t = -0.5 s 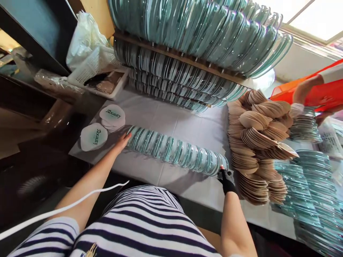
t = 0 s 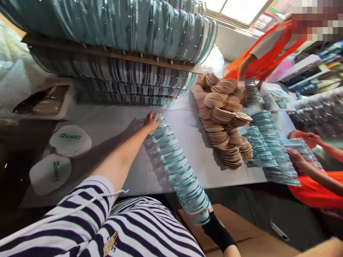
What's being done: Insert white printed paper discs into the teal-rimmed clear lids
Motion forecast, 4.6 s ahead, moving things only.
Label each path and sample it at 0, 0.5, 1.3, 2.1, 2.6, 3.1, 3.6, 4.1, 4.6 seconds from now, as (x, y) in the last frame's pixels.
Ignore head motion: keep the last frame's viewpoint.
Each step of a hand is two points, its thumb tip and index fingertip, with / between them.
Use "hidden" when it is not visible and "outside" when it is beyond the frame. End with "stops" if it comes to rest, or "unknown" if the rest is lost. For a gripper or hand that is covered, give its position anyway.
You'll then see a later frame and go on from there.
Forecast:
row of teal-rimmed clear lids: (178, 170) (167, 153) (156, 142) (167, 143) (162, 144) stops
left hand: (158, 123)/(157, 115) (145, 193)/(155, 179) (112, 154)/(108, 148) unknown
right hand: (205, 221)/(200, 213) (143, 208)/(138, 218) (195, 117)/(202, 115) (114, 134)/(118, 135) (116, 147)/(118, 144) (125, 159)/(129, 158) (127, 140)/(128, 139) (136, 155)/(138, 156) (139, 140)/(139, 139)

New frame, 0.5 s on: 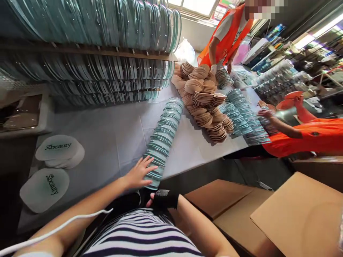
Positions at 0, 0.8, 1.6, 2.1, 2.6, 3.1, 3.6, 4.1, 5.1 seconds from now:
row of teal-rimmed clear lids: (163, 141) (151, 136) (161, 132) (157, 134) stops
left hand: (151, 182)/(158, 168) (110, 156)/(103, 153) unknown
right hand: (153, 193)/(151, 204) (181, 105)/(187, 103) (107, 136)/(112, 136) (112, 147)/(113, 145) (125, 157)/(128, 157) (122, 139)/(123, 139) (135, 151)/(137, 152) (134, 137)/(133, 136) (144, 133)/(143, 133)

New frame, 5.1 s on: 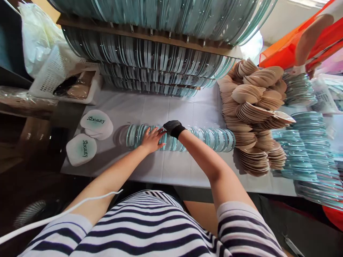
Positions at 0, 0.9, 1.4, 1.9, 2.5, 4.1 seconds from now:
row of teal-rimmed clear lids: (180, 138) (176, 139) (175, 140) (171, 140) (171, 139) (164, 140)
left hand: (163, 143)/(166, 132) (173, 145)/(175, 132) (172, 145)/(174, 132) (179, 147)/(181, 133) (178, 147)/(180, 134) (196, 150)/(198, 136)
right hand: (166, 132)/(166, 131) (174, 129)/(173, 128) (173, 155)/(172, 154) (184, 133)/(185, 132) (181, 158)/(179, 158) (200, 139)/(200, 138)

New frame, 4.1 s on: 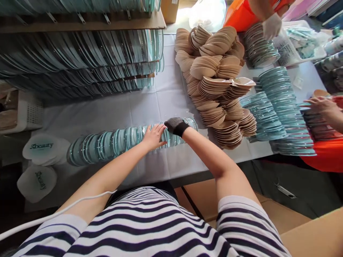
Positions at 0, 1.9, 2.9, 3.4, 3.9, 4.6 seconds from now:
row of teal-rimmed clear lids: (131, 141) (130, 140) (142, 139) stops
bunch of white printed paper discs: (37, 183) (37, 183) (37, 183) (37, 183) (38, 180) (42, 177)
left hand: (166, 142)/(165, 127) (180, 141)/(182, 125) (80, 211)/(83, 217) unknown
right hand: (168, 130)/(168, 129) (180, 119)/(183, 119) (156, 163)/(155, 164) (63, 182)/(69, 173) (53, 181)/(65, 175) (59, 179)/(66, 174)

